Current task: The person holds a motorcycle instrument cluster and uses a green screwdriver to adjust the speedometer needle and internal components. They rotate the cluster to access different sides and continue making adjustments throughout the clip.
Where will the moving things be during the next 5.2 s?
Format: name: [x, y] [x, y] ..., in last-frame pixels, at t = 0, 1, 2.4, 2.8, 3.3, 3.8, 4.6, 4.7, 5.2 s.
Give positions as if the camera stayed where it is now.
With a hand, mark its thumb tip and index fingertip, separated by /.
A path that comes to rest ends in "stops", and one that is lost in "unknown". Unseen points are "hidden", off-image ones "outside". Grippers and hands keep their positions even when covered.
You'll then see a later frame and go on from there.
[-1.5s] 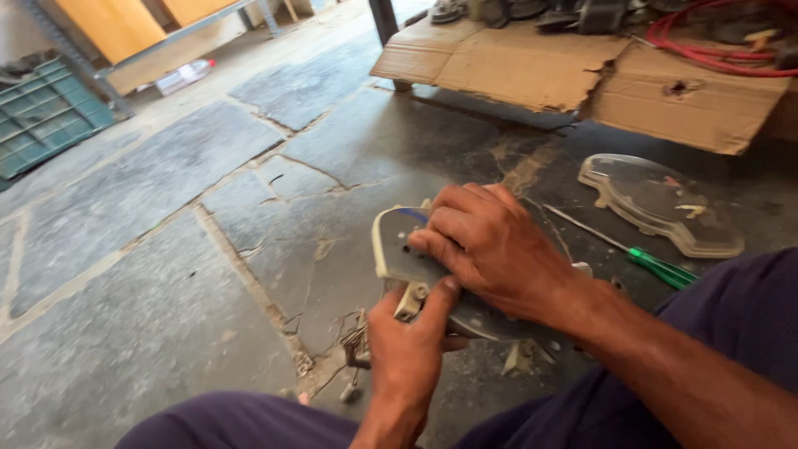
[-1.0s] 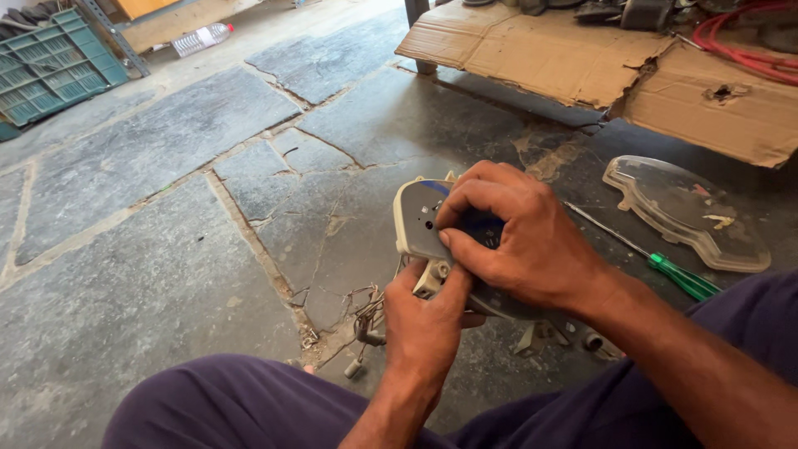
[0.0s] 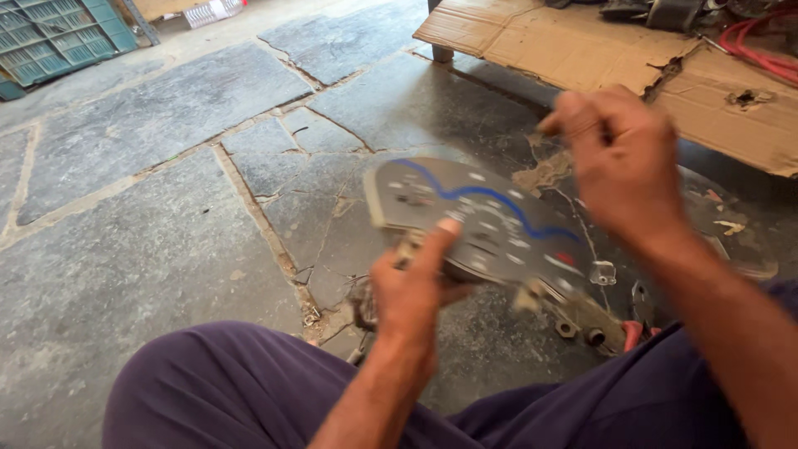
grey motorcycle instrument cluster: [480, 231] [442, 219] [469, 244] [499, 268] [498, 271] [507, 269] stops
left hand: [447, 228]/[451, 237] [313, 214]/[379, 204] [369, 203]/[408, 223] [421, 212]/[470, 225] [409, 208]/[486, 230] [416, 214]/[475, 223] [425, 219]/[473, 227] [426, 216]/[474, 227] [422, 216]/[465, 228]
right hand: [556, 117]/[549, 133] [547, 260]/[556, 250] [580, 162]/[576, 174] [450, 201]/[451, 190] [447, 212]/[448, 203] [461, 210]/[463, 201] [465, 207]/[468, 201] [466, 208]/[469, 202] [461, 207]/[462, 200]

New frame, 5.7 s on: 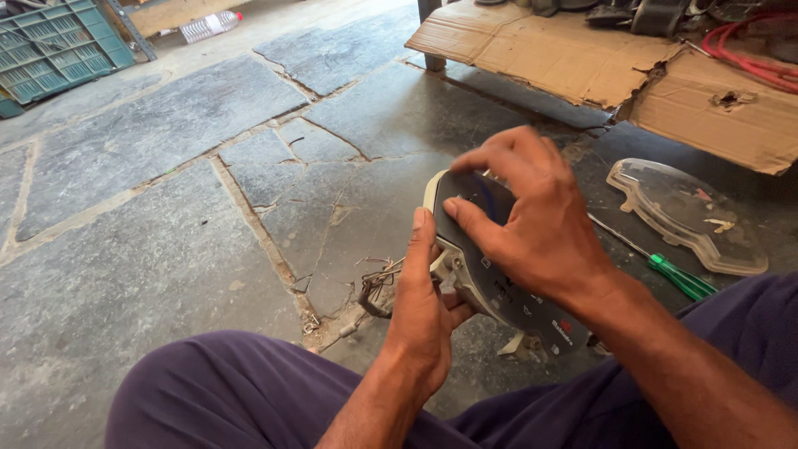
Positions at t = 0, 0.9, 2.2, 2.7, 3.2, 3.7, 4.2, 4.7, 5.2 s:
grey motorcycle instrument cluster: [501, 268] [499, 268] [490, 265] [484, 260] [488, 263] [420, 204] [409, 198] [433, 212] [487, 235]
left hand: [417, 216]/[473, 225] [444, 230]/[473, 240] [451, 240]/[468, 240] [445, 235]/[467, 237] [452, 240]/[467, 238] [342, 210]/[361, 205] [341, 211]/[360, 197] [414, 230]/[407, 216] [477, 250]/[467, 225]
right hand: [455, 205]/[462, 173] [457, 206]/[450, 182] [451, 215]/[458, 204] [439, 207]/[460, 207] [452, 209]/[465, 202] [553, 132]/[555, 130] [497, 255]/[528, 167] [515, 216]/[556, 151] [460, 234]/[463, 214]

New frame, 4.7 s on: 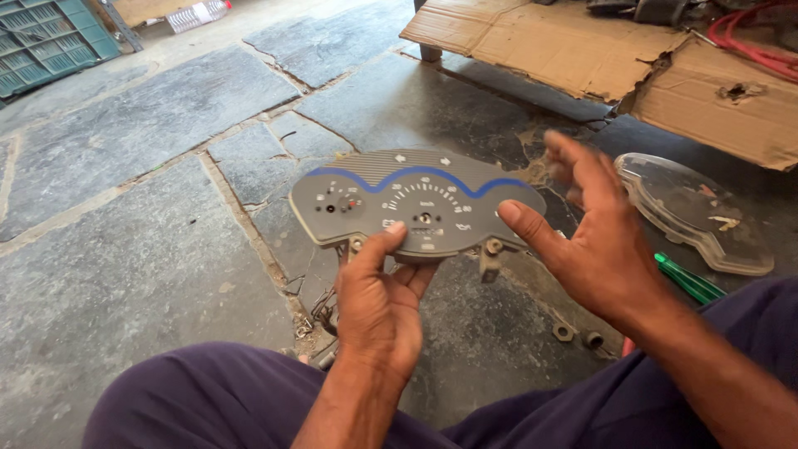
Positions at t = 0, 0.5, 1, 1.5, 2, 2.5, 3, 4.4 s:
grey motorcycle instrument cluster: [420, 207] [478, 231] [479, 238] [480, 236] [478, 238] [382, 198] [424, 218] [447, 248]
left hand: [400, 227]/[394, 212] [467, 247]/[457, 220] [480, 259]/[465, 221] [479, 260]/[465, 226] [477, 260]/[461, 221] [351, 224]/[349, 212] [402, 235]/[398, 225] [431, 261]/[427, 252]
right hand: [506, 209]/[549, 139] [448, 231]/[450, 210] [455, 224]/[463, 206] [464, 203]/[466, 191] [444, 224]/[459, 205] [622, 251]/[635, 227] [459, 228]/[457, 206] [459, 265]/[467, 255]

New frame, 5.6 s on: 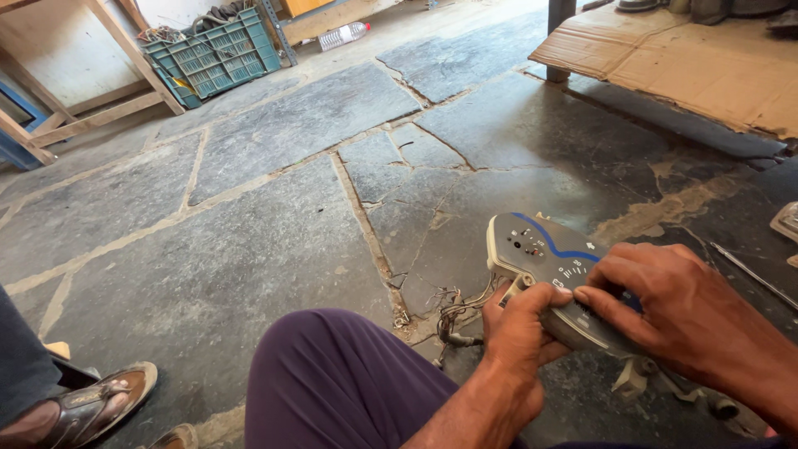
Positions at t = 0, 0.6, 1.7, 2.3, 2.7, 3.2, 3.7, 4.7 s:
grey motorcycle instrument cluster: [577, 284] [580, 283] [580, 279] [599, 284] [596, 285] [599, 282] stops
left hand: [559, 292]/[553, 280] [561, 293]/[554, 282] [556, 282]/[551, 276] [571, 285]/[572, 275] [568, 285]/[565, 274] [567, 277]/[564, 271] [576, 287]/[572, 273] [574, 285]/[570, 273]
right hand: [585, 303]/[600, 290] [585, 298]/[605, 292] [633, 244]/[630, 241] [613, 298]/[611, 284] [603, 295]/[615, 282] [626, 270]/[626, 262] [600, 291]/[622, 287] [601, 285]/[625, 281]

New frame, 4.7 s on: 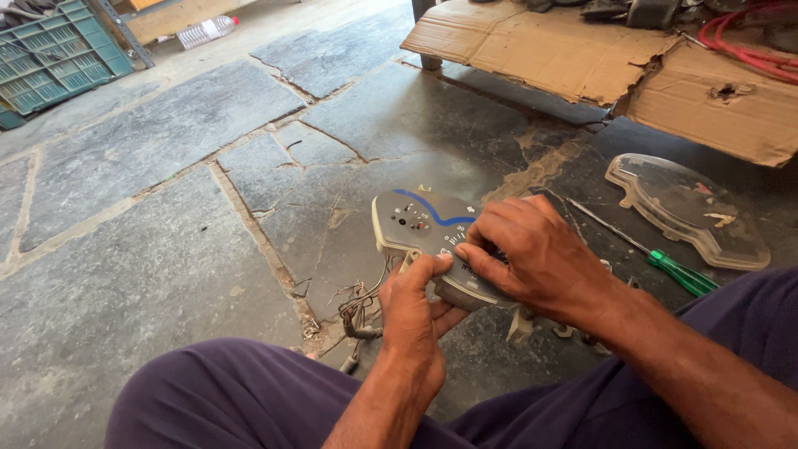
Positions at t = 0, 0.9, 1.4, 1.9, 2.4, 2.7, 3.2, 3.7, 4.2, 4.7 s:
grey motorcycle instrument cluster: [466, 252] [467, 251] [465, 253] [431, 224] [407, 229] [405, 232] [400, 235] [411, 243] [426, 249] [437, 255]
green-handled screwdriver: [655, 257] [655, 257] [655, 257] [655, 257] [655, 257] [655, 257] [653, 262] [646, 259] [688, 130] [651, 104]
left hand: [439, 259]/[440, 248] [437, 254]/[442, 250] [439, 260]/[445, 250] [384, 240]/[393, 231] [362, 243]/[387, 236] [367, 247]/[387, 240] [361, 246]/[378, 242] [360, 247]/[380, 246] [379, 246]/[393, 247] [399, 251]/[405, 253]
right hand: [464, 255]/[483, 247] [471, 232]/[481, 236] [459, 256]/[482, 253] [527, 186]/[512, 193] [502, 221]/[484, 187] [500, 230]/[479, 190] [595, 257]/[610, 229] [615, 241]/[617, 224] [703, 111]/[684, 86] [600, 108]/[561, 126]

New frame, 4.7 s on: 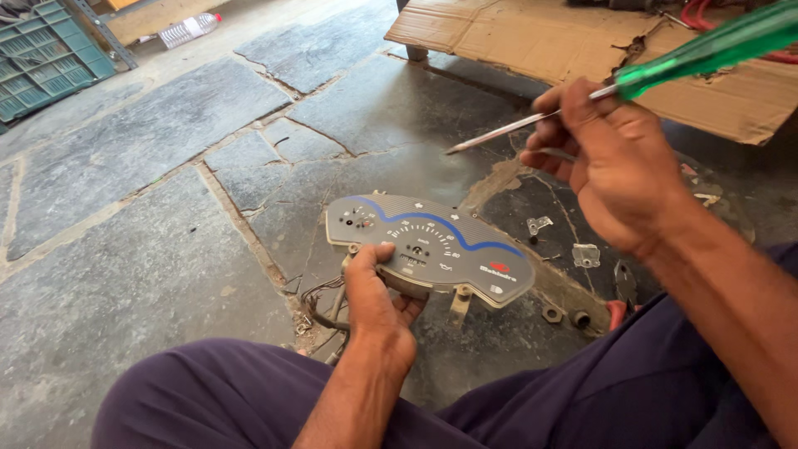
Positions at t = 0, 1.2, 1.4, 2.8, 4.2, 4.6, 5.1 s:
grey motorcycle instrument cluster: [424, 247] [436, 252] [436, 255] [435, 251] [435, 255] [442, 261] [445, 261]
green-handled screwdriver: [626, 85] [503, 143] [495, 152] [489, 139] [466, 134] [481, 126] [492, 130]
left hand: [384, 245]/[392, 246] [394, 240]/[411, 244] [395, 241]/[408, 243] [394, 243]/[411, 246] [393, 247]/[404, 247] [398, 251]/[414, 255] [411, 254]/[418, 254]
right hand: [575, 91]/[539, 111] [464, 182]/[459, 195] [461, 193]/[456, 203] [458, 190]/[447, 187] [431, 202]/[441, 207] [445, 177]/[445, 174] [446, 177]/[445, 172]

